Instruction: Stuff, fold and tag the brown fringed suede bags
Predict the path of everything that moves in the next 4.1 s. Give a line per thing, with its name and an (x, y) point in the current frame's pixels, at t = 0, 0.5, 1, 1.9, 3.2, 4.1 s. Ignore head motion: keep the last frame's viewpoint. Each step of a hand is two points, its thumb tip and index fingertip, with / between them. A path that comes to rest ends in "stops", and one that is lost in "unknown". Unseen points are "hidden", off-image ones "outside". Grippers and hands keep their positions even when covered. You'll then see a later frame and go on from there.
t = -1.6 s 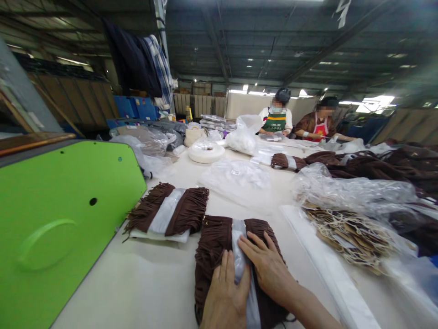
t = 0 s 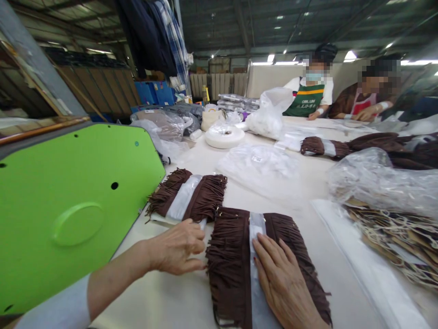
brown fringed suede bag: (260, 267) (260, 268) (260, 266) (259, 271) (245, 273) (252, 271)
left hand: (198, 268)/(187, 262) (227, 294)/(213, 271) (239, 288)/(236, 276) (197, 282)/(199, 284) (205, 310)/(210, 291) (206, 279)/(209, 263)
right hand: (258, 263)/(250, 242) (259, 263)/(251, 244) (257, 265)/(250, 244) (257, 264)/(250, 245) (254, 270)/(253, 244) (250, 267)/(249, 243)

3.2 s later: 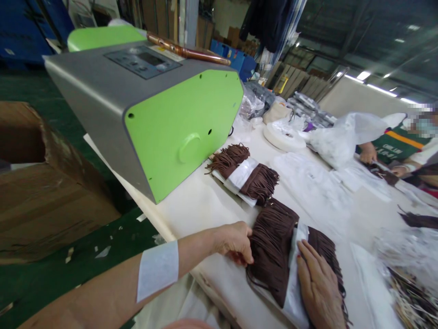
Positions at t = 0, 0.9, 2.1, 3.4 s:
brown fringed suede bag: (293, 260) (297, 263) (299, 260) (325, 272)
left hand: (252, 264)/(257, 254) (250, 243)/(254, 234) (261, 239)/(260, 238) (319, 321)/(354, 303)
right hand: (298, 263)/(297, 243) (298, 258)/(296, 240) (299, 255)/(299, 239) outside/(362, 328)

